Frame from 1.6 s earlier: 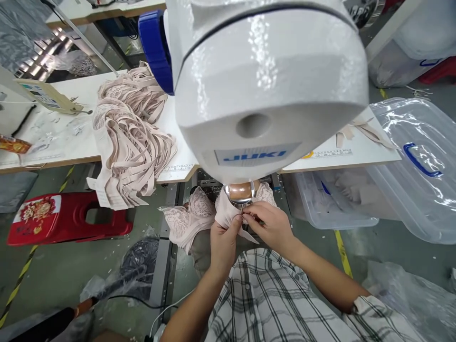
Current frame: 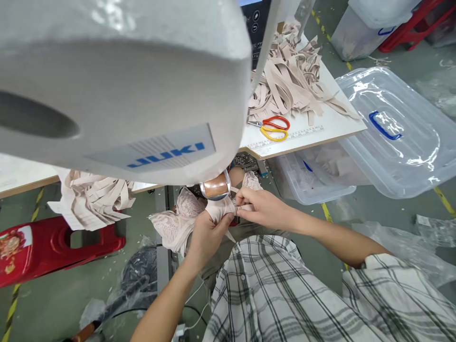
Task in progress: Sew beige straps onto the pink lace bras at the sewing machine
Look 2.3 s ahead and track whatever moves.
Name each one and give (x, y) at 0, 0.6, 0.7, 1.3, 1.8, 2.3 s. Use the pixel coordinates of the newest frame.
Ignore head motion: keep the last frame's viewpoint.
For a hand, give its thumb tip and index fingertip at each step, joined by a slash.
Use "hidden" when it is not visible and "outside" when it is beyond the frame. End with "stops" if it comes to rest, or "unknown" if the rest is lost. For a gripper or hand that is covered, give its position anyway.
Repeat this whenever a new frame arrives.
pink lace bra: (204, 211) (204, 209) (203, 211) (186, 220) (201, 199) (196, 204)
beige strap: (231, 215) (230, 215) (230, 216) (220, 223) (220, 189) (222, 189)
left hand: (232, 213)/(231, 222) (236, 206)/(228, 212) (235, 205)/(228, 210) (169, 270)/(176, 204) (216, 208)/(221, 192) (221, 208)/(219, 186)
right hand: (239, 210)/(238, 207) (233, 210)/(237, 211) (234, 209)/(237, 212) (230, 204)/(235, 206) (228, 185)/(238, 188) (223, 179)/(221, 184)

